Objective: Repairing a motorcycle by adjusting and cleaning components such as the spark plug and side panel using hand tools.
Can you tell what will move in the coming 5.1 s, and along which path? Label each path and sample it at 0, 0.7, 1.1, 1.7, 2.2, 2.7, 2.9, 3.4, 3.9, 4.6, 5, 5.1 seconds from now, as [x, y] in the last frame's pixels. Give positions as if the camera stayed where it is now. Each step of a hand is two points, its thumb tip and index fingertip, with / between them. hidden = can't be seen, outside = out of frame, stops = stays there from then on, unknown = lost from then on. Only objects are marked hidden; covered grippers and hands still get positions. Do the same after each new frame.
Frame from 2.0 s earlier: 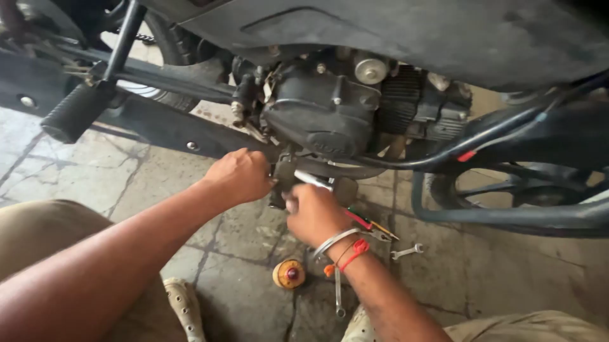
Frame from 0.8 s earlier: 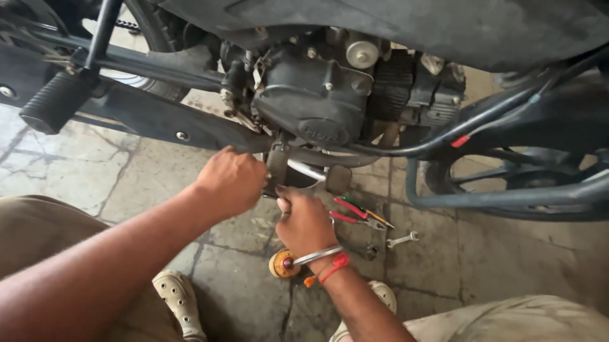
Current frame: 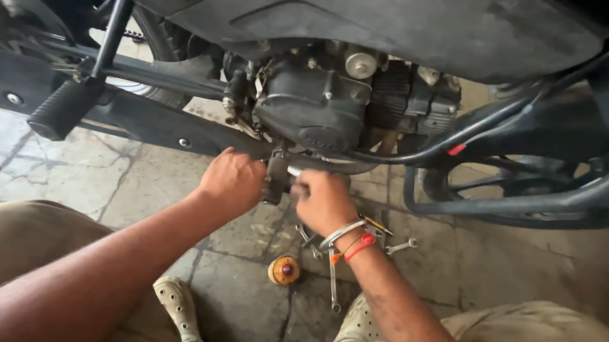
left hand: [258, 187]/[254, 179] [257, 186]/[255, 179] [260, 184]/[258, 180] [261, 185]/[257, 177] [267, 178]/[256, 171] [270, 179]/[261, 193] [270, 179]/[256, 194] [252, 183]/[251, 181] [263, 176]/[254, 185] [267, 177]/[256, 174] [274, 181]/[261, 178] [276, 180]/[262, 176]
right hand: [297, 190]/[295, 181] [291, 206]/[288, 200] [291, 194]/[289, 184] [295, 199]/[290, 183] [293, 189]/[289, 171] [286, 206]/[288, 190] [289, 217]/[282, 196] [285, 189]/[282, 182] [290, 193]/[284, 178] [292, 194]/[286, 179] [293, 196]/[287, 180] [288, 197]/[285, 189]

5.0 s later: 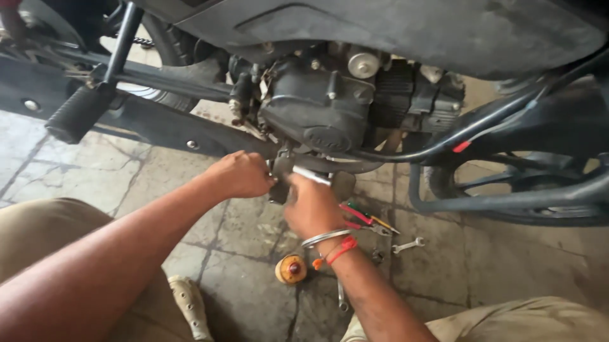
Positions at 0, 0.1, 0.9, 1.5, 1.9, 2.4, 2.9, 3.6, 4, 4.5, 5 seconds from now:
spark plug: [272, 179] [272, 177] [277, 173] [348, 177] [342, 180] [341, 184] [340, 191] [335, 193] [340, 201] [341, 206] [351, 232]
thin wire cleaning tool: hidden hidden hidden [371, 148] [388, 154] [362, 180] [362, 186] [354, 195] [378, 211] [357, 212] [370, 206]
left hand: [273, 182]/[261, 179] [275, 180]/[261, 177] [276, 177]/[275, 176] [343, 191]/[353, 212] [338, 191]/[340, 207] [334, 195]/[340, 207] [334, 199]/[341, 198] [307, 201]/[314, 194] [327, 207]/[330, 202] [312, 215]/[317, 208] [335, 236]/[337, 232]
right hand: [292, 196]/[285, 180] [287, 197]/[284, 190] [308, 185]/[308, 176] [345, 185]/[356, 174] [392, 169]/[370, 166] [383, 187]/[373, 173] [396, 192]/[373, 180] [363, 203]/[360, 193] [364, 216]/[370, 204] [362, 215]/[364, 222] [379, 234]/[363, 221]

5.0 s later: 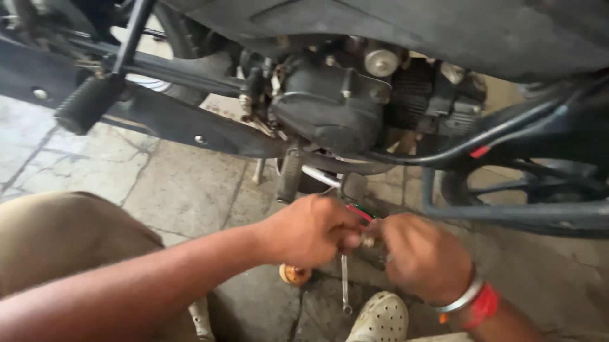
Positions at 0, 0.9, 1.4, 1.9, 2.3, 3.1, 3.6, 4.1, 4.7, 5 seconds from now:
spark plug: [366, 239] [376, 199] [357, 193] [356, 195] [359, 199] [359, 207] [353, 212] [352, 213] [354, 223] [349, 222]
thin wire cleaning tool: [388, 213] [422, 200] [382, 192] [389, 190] [399, 201] [396, 209] [391, 216] [370, 219] [372, 222] [366, 225]
left hand: [350, 243]/[352, 238] [369, 216]/[373, 226] [354, 205]/[350, 210] [354, 207]/[342, 207] [355, 211]/[353, 204] [353, 219]/[351, 211] [341, 224]/[333, 217] [324, 228]/[333, 214] [346, 235]/[345, 229] [320, 234]/[331, 220]
right hand: [395, 242]/[379, 227] [384, 205]/[383, 195] [386, 205]/[374, 187] [398, 199]/[402, 184] [390, 203]/[392, 189] [386, 209]/[390, 198] [383, 217]/[385, 204] [381, 227]/[378, 223] [379, 232]/[379, 220] [370, 234]/[370, 233]

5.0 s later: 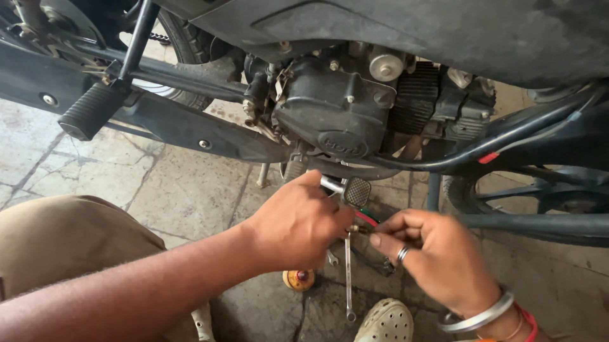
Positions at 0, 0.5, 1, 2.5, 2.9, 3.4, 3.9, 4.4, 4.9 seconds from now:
spark plug: [354, 228] [359, 224] [361, 223] [369, 214] stops
thin wire cleaning tool: [372, 231] [373, 229] [376, 219] [391, 212] stops
left hand: [324, 240]/[336, 226] [330, 231]/[334, 223] [354, 226]/[352, 239] [363, 225]/[355, 228] [361, 226]/[359, 225] [364, 226]/[357, 228] stops
right hand: [376, 240]/[376, 239] [376, 237]/[370, 238] [397, 227]/[388, 208] [396, 215]/[399, 209] [395, 216]/[400, 209] [397, 216]/[403, 208] [398, 214]/[401, 207] [398, 213]/[403, 205] [393, 216]/[403, 208]

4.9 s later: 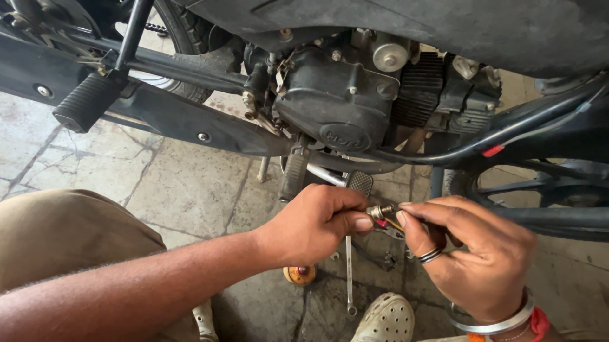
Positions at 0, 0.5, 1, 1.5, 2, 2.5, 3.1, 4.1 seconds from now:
spark plug: [377, 212] [376, 212] [376, 216] [377, 220] [372, 228] [368, 231] [355, 235] [354, 244]
thin wire cleaning tool: [400, 208] [399, 209] [400, 214] [402, 221] [396, 230] [408, 245] [369, 239] [365, 249]
left hand: [370, 224]/[361, 228] [370, 223]/[367, 221] [368, 225]/[363, 224] [360, 230]/[360, 218] [349, 244]/[352, 224] [332, 248]/[346, 230] [325, 246]/[329, 236] [328, 248]/[331, 237]
right hand: [402, 214]/[411, 205] [404, 215]/[410, 203] [405, 216]/[412, 205] [410, 227]/[412, 215] [399, 239]/[408, 225] [392, 241]/[396, 231] [374, 247]/[374, 249] [371, 258]/[371, 262]

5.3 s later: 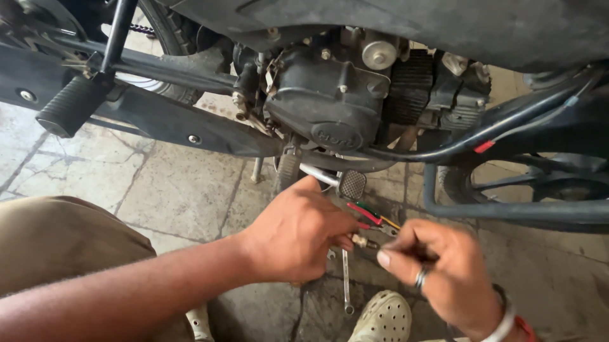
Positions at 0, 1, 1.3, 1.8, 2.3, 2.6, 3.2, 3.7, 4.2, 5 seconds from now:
spark plug: [361, 241] [367, 236] [367, 235] [364, 233] [358, 249] [353, 245] [356, 264] [361, 249] [364, 260] [363, 266]
thin wire cleaning tool: [381, 248] [391, 236] [389, 236] [386, 241] [378, 253] [378, 253] [375, 266] [374, 255] [382, 261] [380, 272]
left hand: [341, 247]/[346, 237] [356, 248]/[359, 246] [354, 246]/[360, 243] [329, 244]/[348, 223] [342, 255]/[347, 248] [324, 259]/[329, 252] [347, 267]/[347, 273] [321, 265]/[334, 246] [349, 263]/[348, 261] [348, 269]/[344, 267]
right hand: [386, 258]/[391, 261] [398, 244]/[411, 241] [391, 243]/[406, 243] [394, 252]/[399, 253] [386, 272]/[389, 260] [379, 264]/[394, 267] [382, 268]/[387, 269] [385, 261]/[397, 267] [384, 270]/[395, 269] [383, 280]/[395, 282]

